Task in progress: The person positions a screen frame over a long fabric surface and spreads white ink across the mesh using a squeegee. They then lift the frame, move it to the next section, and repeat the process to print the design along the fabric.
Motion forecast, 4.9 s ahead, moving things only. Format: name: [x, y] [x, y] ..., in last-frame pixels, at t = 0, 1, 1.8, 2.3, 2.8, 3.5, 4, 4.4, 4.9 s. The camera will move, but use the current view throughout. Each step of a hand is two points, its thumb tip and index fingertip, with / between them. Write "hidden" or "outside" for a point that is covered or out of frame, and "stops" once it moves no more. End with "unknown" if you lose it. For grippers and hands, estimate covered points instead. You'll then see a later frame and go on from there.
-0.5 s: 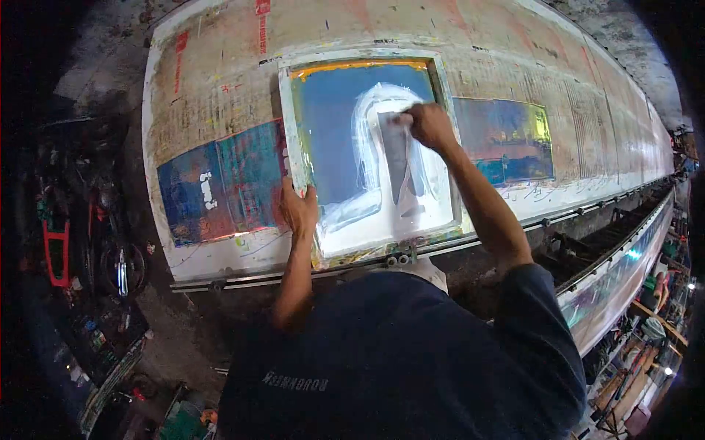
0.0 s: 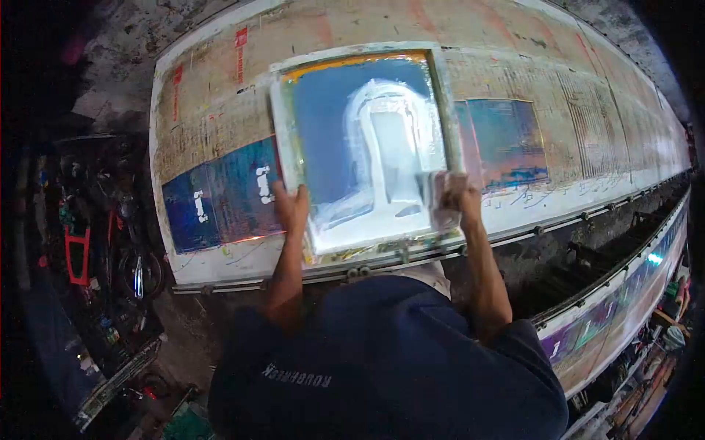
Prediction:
screen printing frame with blue mesh: [366, 152] [437, 148] [444, 149] [542, 132] [527, 138] [521, 137] [529, 134] stops
small wooden squeegee: [445, 198] [484, 215] [500, 188] [579, 168] [566, 183] [557, 109] [544, 185] [568, 149] [551, 185]
left hand: [300, 184]/[287, 183] [378, 182]/[361, 174] [384, 175]/[370, 169] [509, 155]/[495, 146] [476, 160]/[461, 157] [479, 162]/[469, 156] stops
right hand: [456, 179]/[449, 186] [490, 216]/[484, 205] [504, 183]/[501, 177] [586, 154]/[582, 169] [574, 180]/[568, 175] [555, 111]/[557, 114] [552, 187]/[544, 181] [563, 153]/[565, 154] [560, 189]/[552, 180]

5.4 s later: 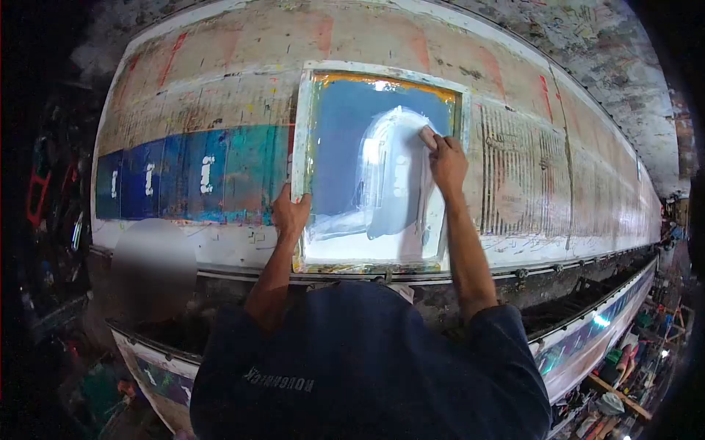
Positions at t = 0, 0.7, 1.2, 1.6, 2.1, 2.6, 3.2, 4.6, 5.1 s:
screen printing frame with blue mesh: [380, 168] [380, 171] [378, 173] [380, 181] [374, 178] [376, 171] [376, 175] [522, 288] [527, 280]
small wooden squeegee: [431, 140] [374, 240] [414, 240] [439, 233] [432, 230] [399, 214] [395, 234] [487, 355] [487, 355]
left hand: [305, 196]/[297, 188] [307, 192]/[301, 187] [307, 193]/[300, 188] [307, 199]/[292, 186] [308, 201]/[293, 192] [308, 188]/[286, 177] [309, 182]/[294, 178] [494, 282]/[502, 234] [517, 271]/[510, 241]
right hand: [438, 150]/[439, 138] [381, 252]/[382, 239] [419, 249]/[413, 238] [445, 244]/[446, 230] [433, 227]/[436, 220] [408, 217]/[401, 203] [404, 235]/[397, 226] [524, 364]/[531, 352] [543, 339]/[540, 328]

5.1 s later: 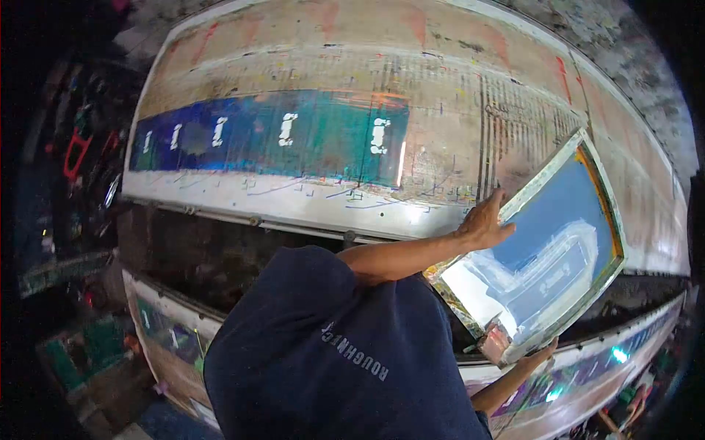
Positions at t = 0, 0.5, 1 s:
screen printing frame with blue mesh: [534, 255] [527, 223] [536, 218]
left hand: [512, 227]/[501, 191] [491, 210]/[478, 192] [496, 194]/[484, 179]
right hand: [556, 343]/[554, 331] [557, 302]/[555, 288] [571, 303]/[565, 294]

